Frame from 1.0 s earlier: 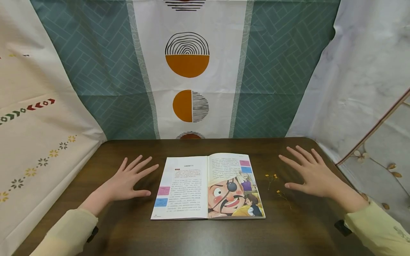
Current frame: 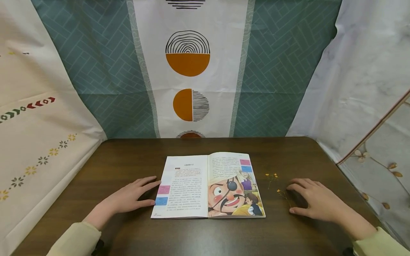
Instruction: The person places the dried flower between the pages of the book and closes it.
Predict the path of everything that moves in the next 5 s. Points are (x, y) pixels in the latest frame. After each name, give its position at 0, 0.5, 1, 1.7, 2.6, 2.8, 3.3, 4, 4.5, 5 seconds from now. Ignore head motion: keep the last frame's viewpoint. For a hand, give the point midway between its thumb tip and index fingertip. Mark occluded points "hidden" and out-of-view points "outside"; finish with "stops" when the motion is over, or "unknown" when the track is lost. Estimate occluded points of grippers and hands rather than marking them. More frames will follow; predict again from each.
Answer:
small dried yellow flower sprig: (283, 196) (283, 196) (282, 196) (284, 199) (295, 202) (295, 202) (292, 202) (288, 200) stops
right hand: (286, 200) (285, 202) (284, 200) (284, 198) (298, 204) (300, 206) (296, 205) (295, 203) (295, 201) (296, 200)

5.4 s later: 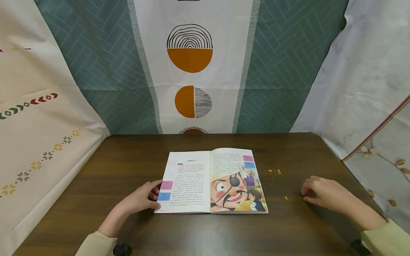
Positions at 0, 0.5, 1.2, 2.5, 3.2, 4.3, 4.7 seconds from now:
small dried yellow flower sprig: (292, 198) (292, 197) (292, 197) (256, 173) (222, 164) (191, 170) (191, 173)
right hand: (303, 201) (306, 203) (307, 198) (268, 170) (232, 161) (199, 164) (198, 168)

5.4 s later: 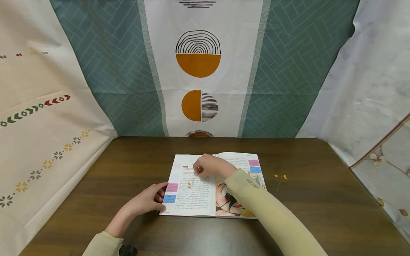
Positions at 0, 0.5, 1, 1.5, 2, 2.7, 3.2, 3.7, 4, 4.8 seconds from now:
right hand: (197, 175) (197, 175) (199, 176) (202, 174) (215, 170) (243, 170) (247, 199) (252, 205) (253, 204) (256, 201)

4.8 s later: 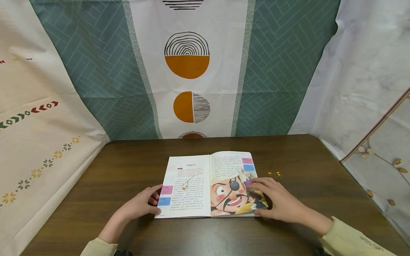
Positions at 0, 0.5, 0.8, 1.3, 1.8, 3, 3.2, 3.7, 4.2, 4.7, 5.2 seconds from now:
right hand: (249, 200) (261, 196) (261, 196) (260, 185) (254, 183) (210, 176) (206, 178) (198, 184) (181, 189) (176, 190) (184, 194)

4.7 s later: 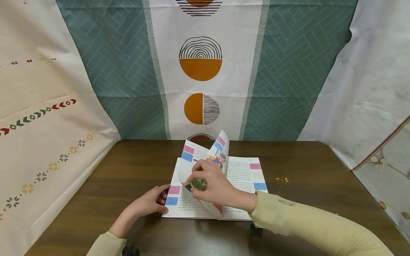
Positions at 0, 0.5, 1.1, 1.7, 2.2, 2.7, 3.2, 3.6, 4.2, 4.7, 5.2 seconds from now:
left hand: (167, 200) (167, 200) (168, 199) (168, 199) (168, 199) (168, 199) (170, 195) (182, 193) (183, 198) stops
right hand: (187, 188) (195, 192) (206, 190) (198, 188) (203, 190) (210, 188) (211, 187) (212, 187) (213, 186) (219, 188) (236, 178)

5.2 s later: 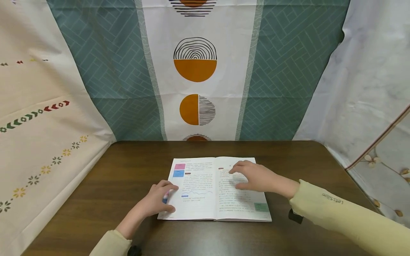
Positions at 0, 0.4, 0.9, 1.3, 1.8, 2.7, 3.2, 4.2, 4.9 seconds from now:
right hand: (231, 181) (253, 169) (271, 170) (278, 184) (274, 185) (275, 183) (276, 184) (287, 192) (286, 191)

